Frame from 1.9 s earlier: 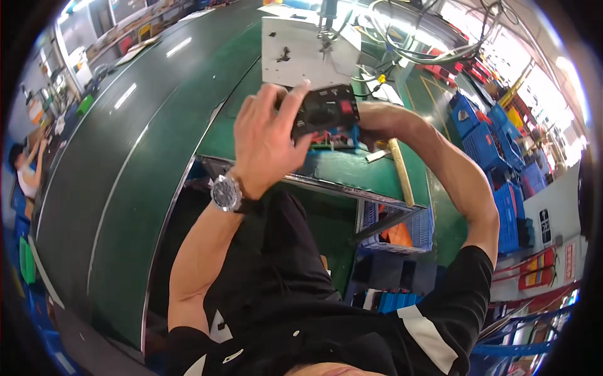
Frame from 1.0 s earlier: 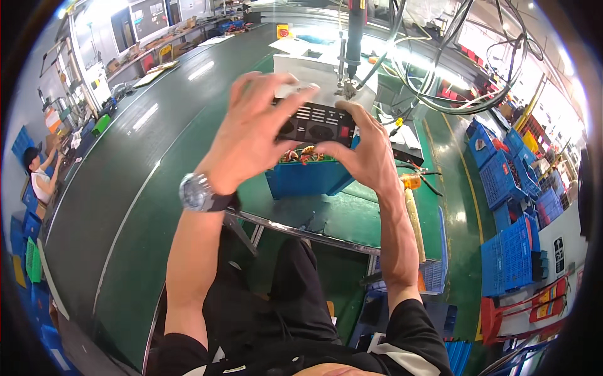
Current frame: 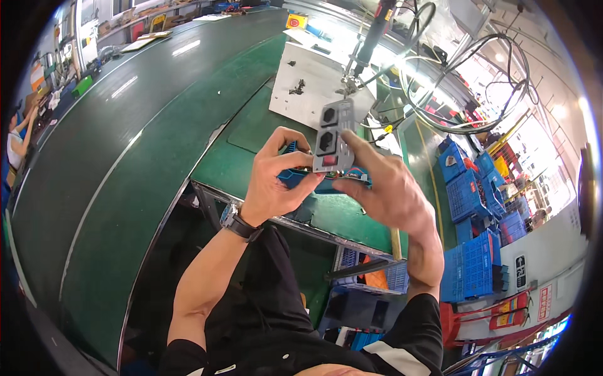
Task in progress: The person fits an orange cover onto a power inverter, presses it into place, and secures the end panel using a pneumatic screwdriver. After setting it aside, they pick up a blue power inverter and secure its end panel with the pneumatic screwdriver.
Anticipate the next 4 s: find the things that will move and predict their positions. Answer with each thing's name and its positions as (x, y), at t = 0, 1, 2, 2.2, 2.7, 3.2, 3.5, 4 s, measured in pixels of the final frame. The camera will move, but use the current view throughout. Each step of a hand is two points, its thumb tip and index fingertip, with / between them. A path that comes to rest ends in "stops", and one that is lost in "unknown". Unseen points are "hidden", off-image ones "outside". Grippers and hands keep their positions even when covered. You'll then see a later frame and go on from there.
blue power inverter: (320, 180) (287, 185) (320, 186) (319, 181) (317, 179) (316, 176) stops
black end panel with sockets: (334, 136) (351, 173) (335, 162) (332, 157) (329, 156) (328, 153) (330, 146) (332, 141)
left hand: (316, 175)/(317, 162) (336, 195)/(336, 187) (313, 174)/(315, 163) (308, 169)/(310, 162) (307, 167)/(310, 155) (311, 162)/(312, 150) (304, 159)/(304, 148) (302, 154)/(300, 151)
right hand: (345, 178)/(342, 140) (360, 204)/(347, 155) (334, 187)/(351, 139) (331, 187)/(348, 137) (328, 187)/(342, 133) (329, 182)/(340, 131) (328, 175)/(341, 126) (331, 170)/(343, 122)

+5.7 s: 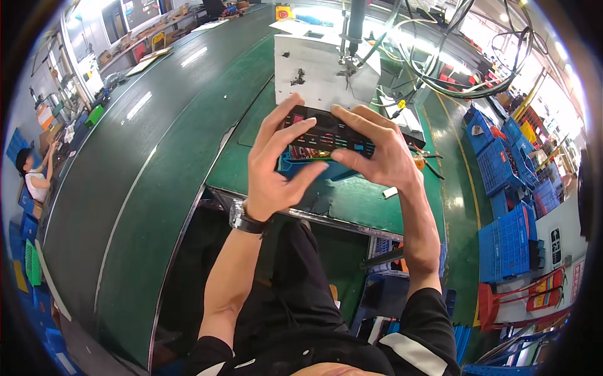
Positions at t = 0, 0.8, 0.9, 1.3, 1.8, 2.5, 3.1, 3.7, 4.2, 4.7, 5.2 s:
blue power inverter: (318, 165) (329, 170) (329, 172) (327, 173) (342, 176) (342, 168) (346, 164) (350, 161) stops
black end panel with sockets: (327, 133) (331, 146) (333, 150) (328, 147) (330, 157) (326, 145) (330, 137) (334, 129) stops
pneumatic screwdriver: (354, 28) (354, 28) (354, 28) (354, 28) (354, 28) (382, 62) (464, 83) (462, 82) (454, 83) (467, 78) (460, 77)
left hand: (328, 168)/(313, 119) (318, 175)/(311, 150) (319, 176)/(313, 151) (327, 169)/(339, 139) (327, 187)/(348, 163) (322, 172)/(342, 145) unknown
right hand: (334, 162)/(337, 112) (342, 181)/(354, 121) (344, 180)/(359, 125) (340, 171)/(351, 124) (328, 30)/(336, 9) (379, 38)/(389, 28) (510, 25)/(496, 11) (511, 27)/(494, 11) (511, 24)/(488, 5) (510, 17)/(495, 0) (501, 11)/(490, 1)

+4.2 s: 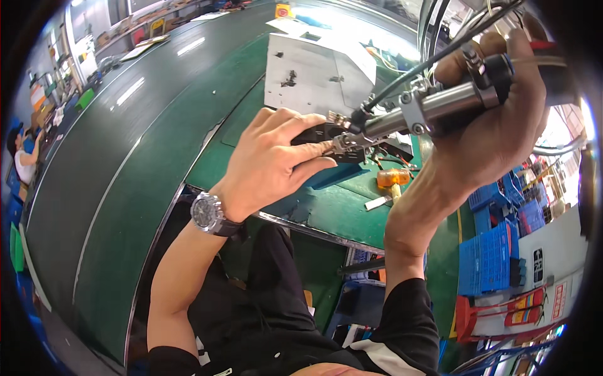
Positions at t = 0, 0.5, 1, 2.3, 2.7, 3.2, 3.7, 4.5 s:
blue power inverter: (330, 176) (331, 174) (332, 178) (316, 179) (313, 174) (310, 174) (309, 171) (300, 200)
black end panel with sockets: (316, 140) (318, 139) (318, 143) (310, 148) (319, 146) (316, 147) (316, 145) (303, 224)
pneumatic screwdriver: (452, 103) (469, 101) (470, 103) (420, 36) (264, 39) (254, 46) (244, 57) (389, 113)
left hand: (328, 168)/(328, 146) (328, 176)/(334, 146) (320, 172)/(336, 147) (307, 162)/(285, 127) (311, 157)/(291, 122) (311, 157)/(284, 127) (313, 156)/(285, 121) (300, 252)/(267, 187)
right hand: (528, 53)/(506, 27) (530, 46)/(514, 24) (521, 38)/(507, 24) unknown

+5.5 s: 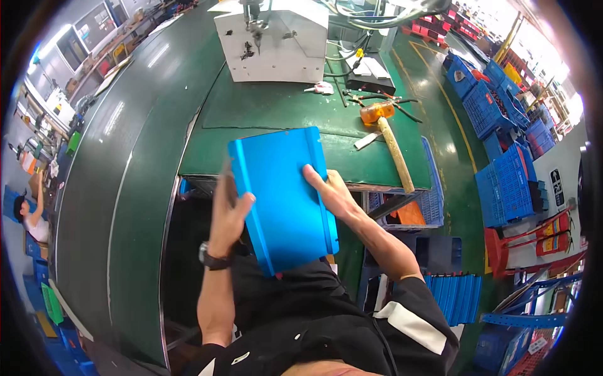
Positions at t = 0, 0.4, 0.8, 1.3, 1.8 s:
blue power inverter: (284, 199) (297, 191) (299, 188) (301, 184) (296, 190)
orange-headed mallet: (389, 138) (389, 138) (384, 121) (338, 112) (352, 114)
left hand: (245, 186)/(230, 155) (270, 180)/(274, 181) (277, 171)/(280, 177) (279, 173)/(281, 179) (274, 181)/(273, 183)
right hand: (303, 165)/(298, 178) (344, 148)/(359, 151) (384, 140)/(391, 131) (356, 131)/(354, 118) (356, 136)/(360, 124)

